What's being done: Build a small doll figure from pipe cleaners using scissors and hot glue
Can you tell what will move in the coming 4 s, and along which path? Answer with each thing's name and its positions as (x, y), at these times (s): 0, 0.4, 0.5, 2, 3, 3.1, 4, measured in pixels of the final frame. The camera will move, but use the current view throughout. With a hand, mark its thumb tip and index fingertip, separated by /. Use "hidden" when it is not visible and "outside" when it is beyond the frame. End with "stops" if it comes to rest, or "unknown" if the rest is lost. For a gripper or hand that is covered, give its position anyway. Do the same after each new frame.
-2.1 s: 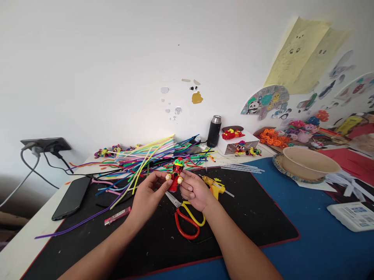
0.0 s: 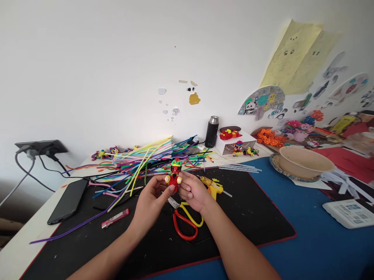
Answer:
left hand: (176, 184)/(170, 181) (176, 185)/(169, 183) (175, 185)/(168, 182) (167, 175)/(165, 171) (169, 175)/(167, 177) stops
right hand: (178, 176)/(181, 178) (178, 175)/(181, 178) (179, 173)/(182, 179) (170, 178)/(170, 180) (168, 180)/(170, 183) stops

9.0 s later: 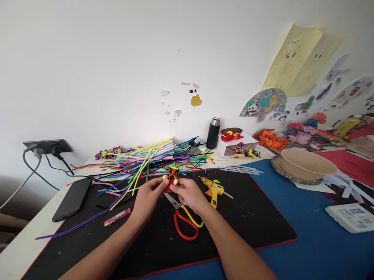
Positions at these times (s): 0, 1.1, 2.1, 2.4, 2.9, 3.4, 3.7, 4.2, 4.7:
red pipe cleaner doll: (172, 178) (171, 177) (169, 179) (169, 179) (167, 178) (157, 170) (160, 172) stops
left hand: (171, 180)/(171, 182) (167, 178)/(170, 180) (168, 181)/(170, 183) (168, 183)/(169, 184) (166, 181)/(166, 181) (156, 171)/(158, 171) (160, 173)/(159, 174) (162, 177)/(162, 178) (162, 177)/(162, 178)
right hand: (167, 185)/(171, 189) (168, 184)/(169, 186) (166, 189)/(169, 192) (164, 190)/(168, 193) (165, 186)/(168, 191) (170, 180)/(164, 181) (164, 186)/(159, 176) (162, 189)/(157, 178) (162, 189)/(156, 179)

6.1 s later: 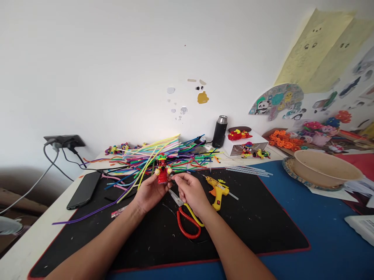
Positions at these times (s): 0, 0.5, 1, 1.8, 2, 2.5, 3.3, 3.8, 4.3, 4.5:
red pipe cleaner doll: (162, 170) (165, 171) (170, 169) stops
left hand: (160, 171)/(166, 170) (164, 172)/(168, 173) (165, 174)/(170, 173) (166, 176)/(170, 175) (167, 176)/(171, 175) (166, 178)/(169, 178) (171, 178)/(174, 173) stops
right hand: (174, 175)/(173, 180) (167, 181)/(166, 188) (169, 179)/(168, 185) (166, 182)/(165, 185) (166, 182)/(165, 187) (167, 183)/(168, 190) (169, 180)/(172, 188) stops

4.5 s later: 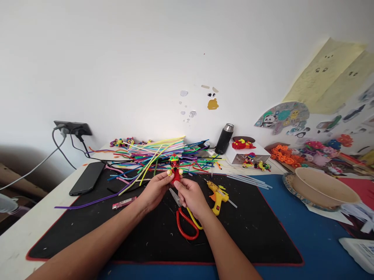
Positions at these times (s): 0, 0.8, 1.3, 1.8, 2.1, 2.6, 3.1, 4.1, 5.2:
right hand: (174, 180)/(175, 189) (181, 174)/(179, 176) (180, 175)/(178, 174) (179, 175)/(177, 174) (179, 175)/(177, 174) (179, 176)/(177, 174) (179, 176)/(176, 174) (175, 179)/(174, 185) (175, 179)/(174, 184)

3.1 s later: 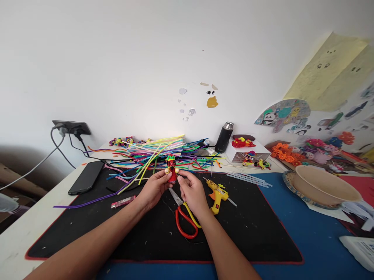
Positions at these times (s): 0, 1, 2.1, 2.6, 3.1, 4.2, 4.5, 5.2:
right hand: (177, 175)/(175, 173) (173, 178)/(173, 184) (173, 178)/(173, 182) (173, 179)/(173, 183) (172, 179)/(173, 184) stops

